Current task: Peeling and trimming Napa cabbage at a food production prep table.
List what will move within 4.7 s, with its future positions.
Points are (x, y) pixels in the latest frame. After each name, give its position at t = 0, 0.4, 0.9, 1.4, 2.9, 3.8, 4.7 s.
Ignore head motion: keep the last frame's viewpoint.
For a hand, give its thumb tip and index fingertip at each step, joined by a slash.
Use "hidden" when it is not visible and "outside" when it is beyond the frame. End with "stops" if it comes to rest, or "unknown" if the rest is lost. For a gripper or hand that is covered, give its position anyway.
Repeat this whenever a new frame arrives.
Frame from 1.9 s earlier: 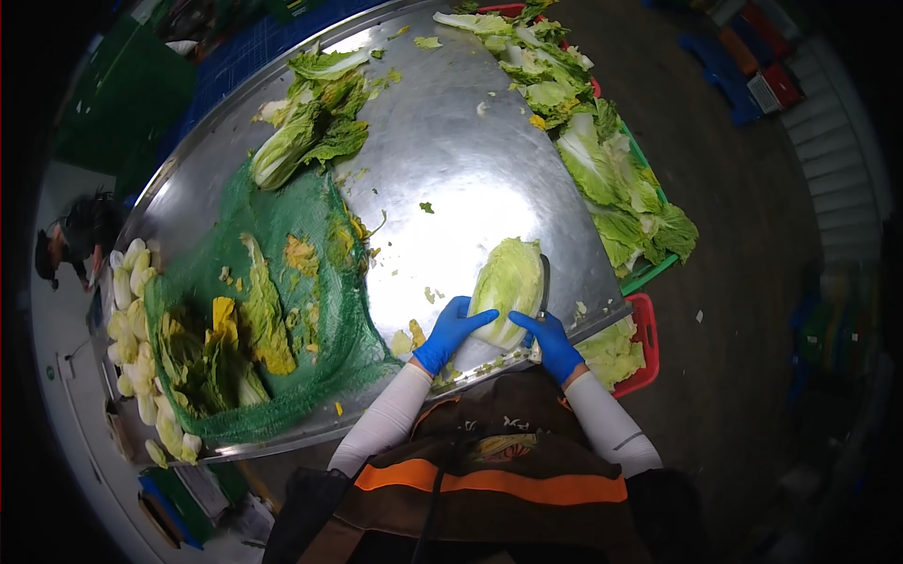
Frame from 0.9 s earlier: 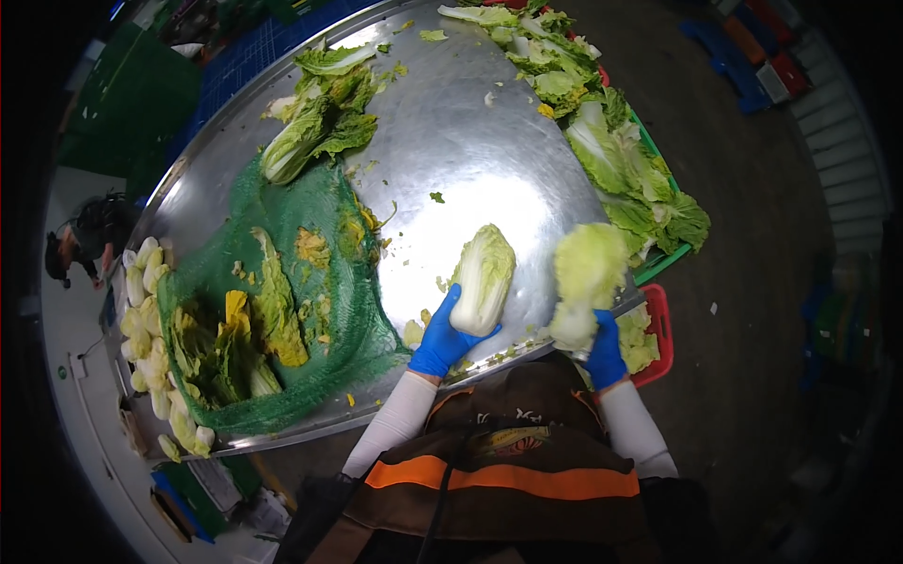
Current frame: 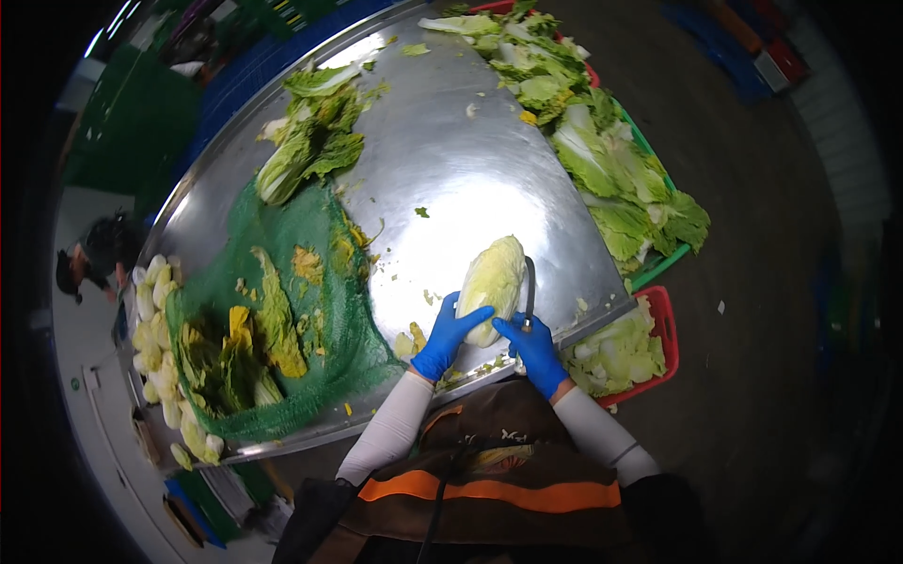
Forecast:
pale napa cabbage: (491, 289) (348, 274) (151, 359) hidden hidden hidden hidden
green napa cabbage: (288, 164) (288, 164) (288, 164) (288, 164) (452, 282) (456, 264) (481, 227)
curved knife: (529, 293) (491, 286) (432, 228) (381, 179) (572, 293) (482, 267) (558, 247)
left hand: (485, 309)/(473, 296) (326, 301)/(350, 278) (148, 370)/(141, 369) (198, 248)/(208, 235) (496, 305)/(461, 258) (477, 288)/(443, 254) (462, 281)/(477, 225)
right hand: (497, 323)/(505, 323) (477, 308)/(477, 302) (452, 332)/(453, 320) (383, 211)/(391, 193) (557, 312)/(558, 310) (500, 291)/(500, 285) (542, 263)/(542, 269)

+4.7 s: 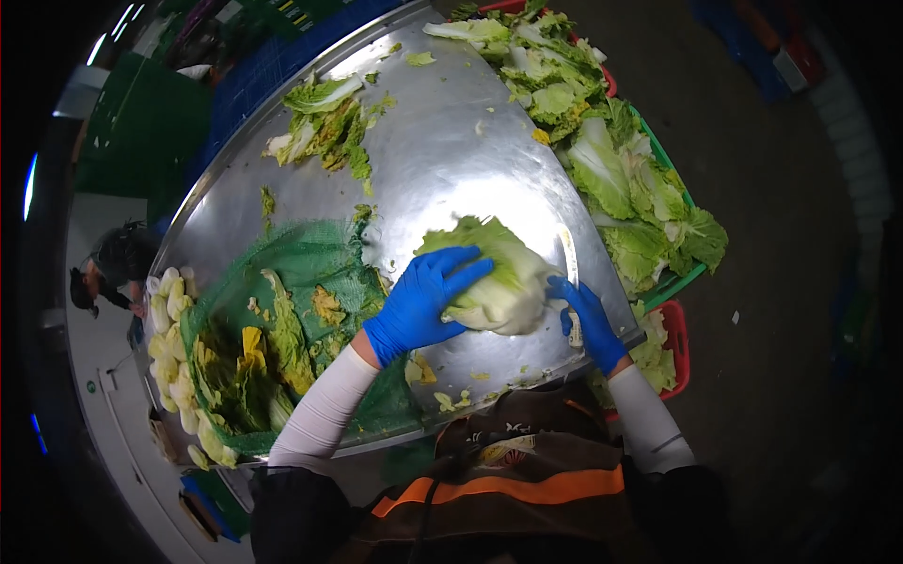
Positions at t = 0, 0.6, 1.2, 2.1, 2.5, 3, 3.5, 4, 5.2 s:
green napa cabbage: (487, 278) (513, 248) (511, 264) (485, 259) (415, 277) (448, 292) (443, 293) (439, 308) (471, 327)
curved knife: (571, 279) (560, 256) (533, 250) (537, 307) (526, 165) (488, 291) (552, 324) (574, 305) (518, 311)
dark green cabbage leaf: hidden hidden (501, 214) (432, 175) stops
green outer cabbage leaves: hidden (542, 190) (545, 236) (545, 236) (495, 127) hidden hidden hidden hidden
thin cabbage leaf scrap: hidden hidden hidden hidden hidden hidden hidden (599, 234) (548, 215)
left hand: (470, 321)/(485, 265) (524, 286)/(493, 266) (507, 286)/(494, 281) (476, 271)/(472, 256) (382, 305)/(412, 279) (447, 316)/(444, 292) (422, 310)/(447, 288) (424, 322)/(453, 301) (494, 339)/(472, 297)
right hand: (554, 297)/(554, 301) (535, 281)/(547, 277) (511, 279)/(523, 272) (527, 332)/(541, 299) (506, 197)/(519, 187) (467, 316)/(478, 312) (535, 286)/(535, 276) (551, 279)/(559, 278) (514, 337)/(514, 335)

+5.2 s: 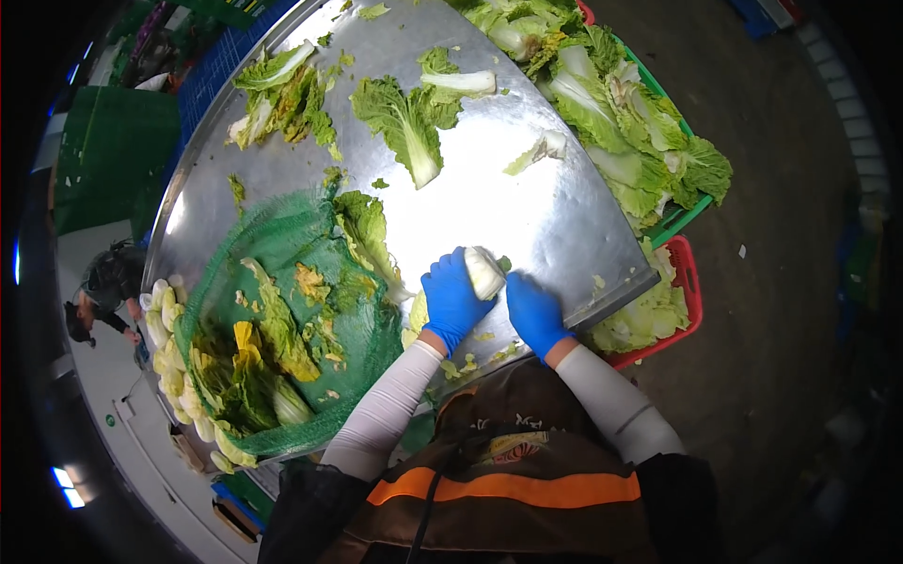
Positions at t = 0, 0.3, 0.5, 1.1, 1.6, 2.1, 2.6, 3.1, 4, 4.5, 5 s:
green napa cabbage: (466, 285) (465, 278) (458, 273) (479, 266) (487, 258) (510, 280) (499, 280) (459, 300) (458, 308) (458, 305) (488, 302)
curved knife: (514, 261) (504, 263) (524, 280) (525, 275) (524, 279) (555, 288) (537, 287) (567, 302) (532, 359) (516, 355) (554, 379)
long pale cabbage leaves: hidden hidden hidden hidden hidden hidden hidden hidden (509, 278) (499, 306) (559, 322)
left hand: (492, 293)/(463, 252) (494, 292)/(459, 246) (494, 288)/(455, 241) (471, 318)/(466, 297) (491, 289)/(480, 282) (510, 299)/(491, 285) (509, 308)/(482, 275) (424, 329)/(466, 306) (425, 329)/(456, 312) (453, 338)/(441, 301) (471, 320)/(491, 298)
right hand: (514, 289)/(514, 286) (519, 283)/(518, 278) (546, 300)/(549, 297) (507, 312)/(515, 292) (510, 313)/(521, 265) (553, 321)/(545, 301) (517, 306)/(525, 306) (549, 276)/(542, 274) (524, 328)/(520, 321) (476, 361)/(487, 331) (533, 365)/(539, 345)

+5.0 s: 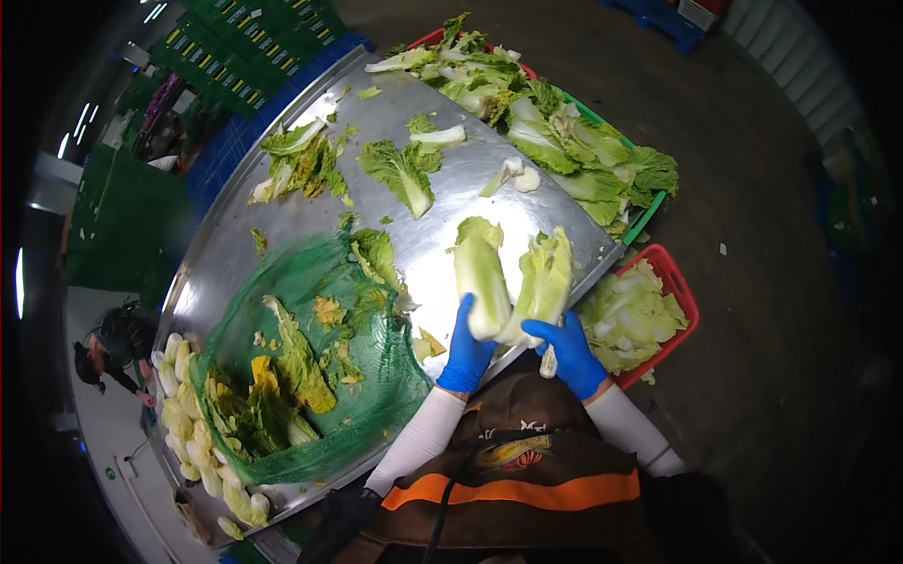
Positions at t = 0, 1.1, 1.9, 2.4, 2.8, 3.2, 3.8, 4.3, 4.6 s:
green napa cabbage: (483, 286) (509, 301) (501, 293) (501, 295) (506, 287) (513, 312) (516, 290) (525, 294) (536, 293)
curved knife: (553, 338) (575, 316) (548, 287) (542, 296) (529, 254) (546, 272) (572, 300) stops
left hand: (470, 299)/(486, 288) (487, 307)/(499, 291) (476, 291)/(492, 286) (489, 308)/(495, 293) (525, 329)/(490, 290) (496, 315)/(517, 307) (492, 293)/(525, 282) (531, 308)/(522, 284) (540, 310)/(528, 282)
right hand: (530, 326)/(532, 313) (575, 278)/(569, 275) (518, 309)/(523, 288) (516, 315)/(515, 297) (515, 289)/(534, 265) (622, 288)/(631, 282) (544, 310)/(553, 310) (546, 318)/(550, 313) (553, 322)/(555, 315)

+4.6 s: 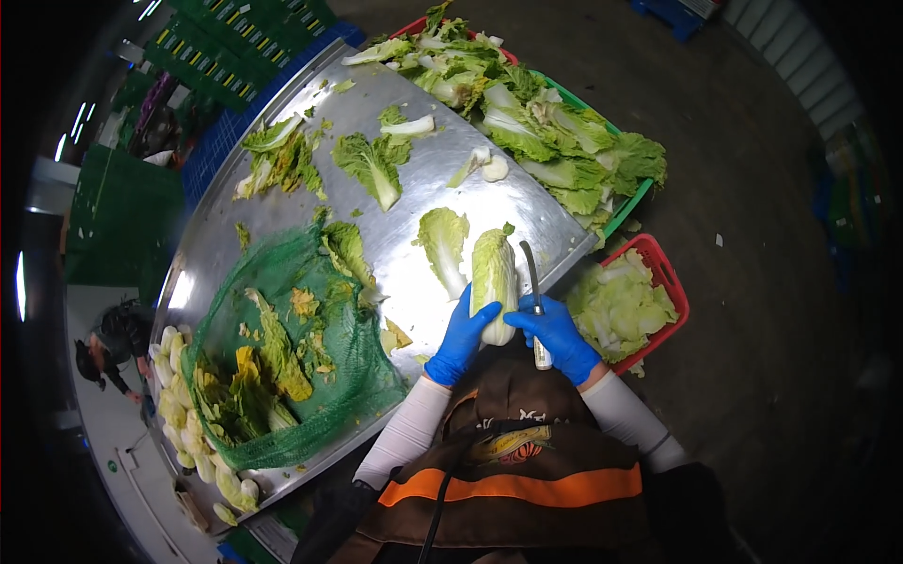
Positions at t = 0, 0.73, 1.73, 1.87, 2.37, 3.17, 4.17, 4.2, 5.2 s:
green napa cabbage: (494, 286) (472, 294) (185, 367) (170, 401) hidden hidden hidden hidden hidden
napa cabbage with yellowed leaves: (254, 398) (254, 398) (254, 398) (254, 398) (254, 398) (212, 373) (344, 236) (348, 233) (394, 272)
curved knife: (536, 299) (505, 303) hidden hidden (384, 284) (322, 358) (474, 246) (479, 242) (459, 258)
left hand: (496, 305)/(488, 275) (461, 300)/(466, 287) (186, 392)/(190, 362) (167, 415)/(167, 395) (163, 392)/(155, 384) (226, 385)/(207, 359) (381, 261)/(378, 214) (388, 262)/(381, 217) (440, 285)/(408, 249)
right hand: (509, 317)/(514, 310) (471, 323)/(487, 316) (482, 254)/(480, 240) (473, 313)/(471, 297) (377, 297)/(382, 283) (311, 362)/(320, 365) (452, 259)/(458, 252) (458, 259)/(461, 250) (473, 274)/(476, 269)

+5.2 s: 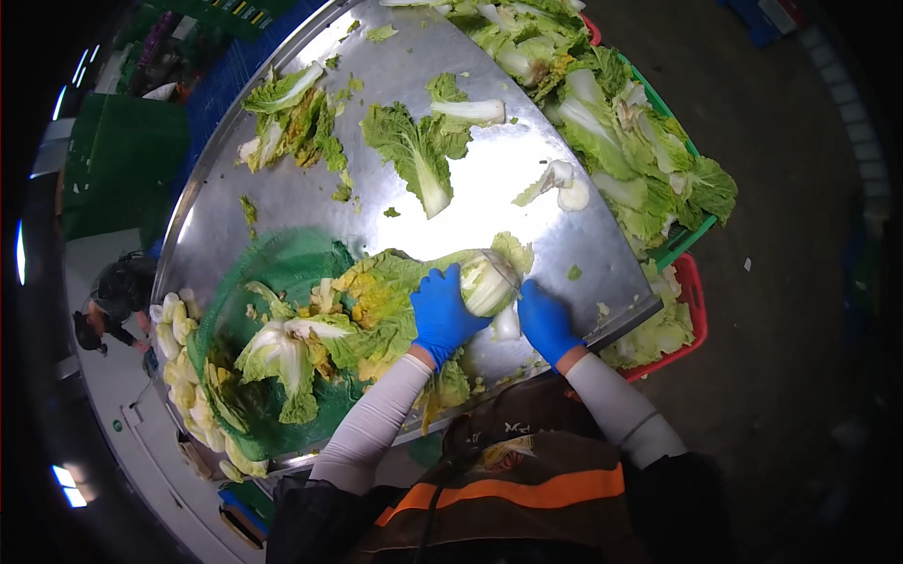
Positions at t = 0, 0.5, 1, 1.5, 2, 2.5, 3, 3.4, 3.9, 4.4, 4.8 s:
napa cabbage with yellowed leaves: (437, 296) (435, 307) (461, 295) (486, 301) (466, 290) (407, 271) (393, 227) (470, 303) (475, 311) (487, 314) (477, 311)
curved knife: (508, 276) (550, 294) (492, 276) (568, 258) (560, 264) (494, 238) (455, 224) (529, 303) (555, 343) (528, 345) (527, 359)
large cabbage stem slice: hidden (551, 259) (566, 213) stops
bunch of outer cabbage leaves: hidden hidden hidden (446, 257) (446, 257) (453, 216) (413, 151) stops
left hand: (487, 316)/(456, 268) (459, 282)/(436, 244) (465, 325)/(437, 294) (468, 349)/(446, 329) (468, 342)/(473, 307) (451, 307)/(400, 295) (424, 268)/(411, 240) (484, 348)/(465, 317) (473, 341)/(473, 319) (480, 337)/(476, 321) (462, 344)/(466, 322)
right hand: (521, 299)/(525, 292) (552, 316)/(557, 306) (473, 320)/(489, 270) (548, 270)/(561, 247) (539, 291)/(546, 280) (489, 292)/(501, 231) (447, 263)/(455, 227) (513, 329)/(513, 322) (530, 330)/(530, 322) (499, 344)/(507, 340) (509, 337)/(504, 332)

